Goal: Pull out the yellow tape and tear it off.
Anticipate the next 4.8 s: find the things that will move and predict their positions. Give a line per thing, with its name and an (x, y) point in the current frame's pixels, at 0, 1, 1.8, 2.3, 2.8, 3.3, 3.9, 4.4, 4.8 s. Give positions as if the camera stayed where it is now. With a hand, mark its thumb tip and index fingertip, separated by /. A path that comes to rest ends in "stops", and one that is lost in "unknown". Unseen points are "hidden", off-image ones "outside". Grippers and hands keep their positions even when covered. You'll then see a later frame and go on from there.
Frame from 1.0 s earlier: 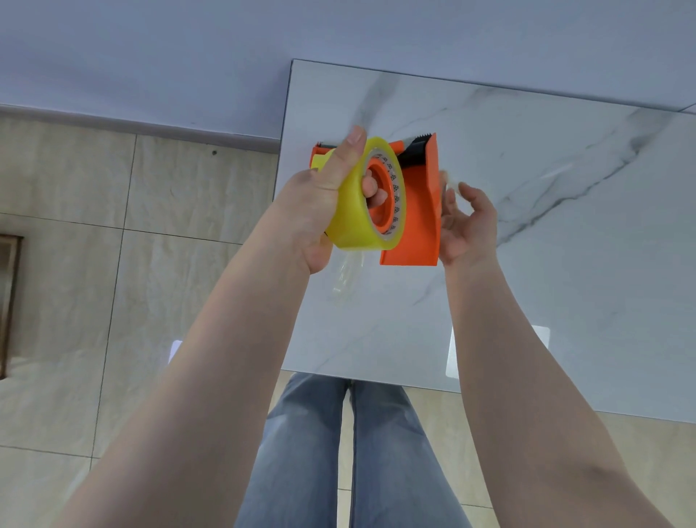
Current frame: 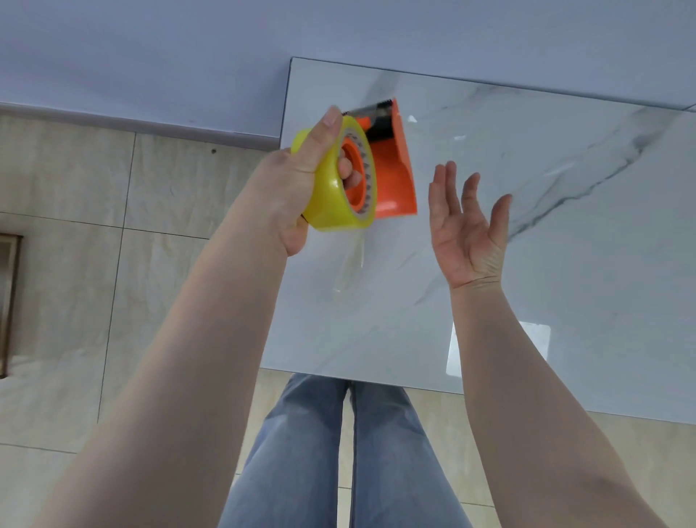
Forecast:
orange tape dispenser with yellow tape roll: (357, 169) (370, 156) (387, 159) (390, 153) (391, 164) (412, 183) (401, 189) stops
left hand: (342, 109)/(362, 147) (361, 77)/(368, 130) (405, 66)/(398, 125) (417, 97)/(402, 139) (405, 119)/(406, 161) (411, 177)/(415, 189) (400, 194)/(401, 203) (400, 190)/(389, 208) (406, 194)/(397, 204)
right hand: (489, 188)/(463, 175) (416, 168)/(408, 164) (402, 221)/(394, 233) (386, 224)/(382, 220) (403, 203)/(386, 211) (412, 226)/(409, 227) (396, 230)/(395, 229) (395, 227)/(401, 228) (399, 212)/(400, 222)

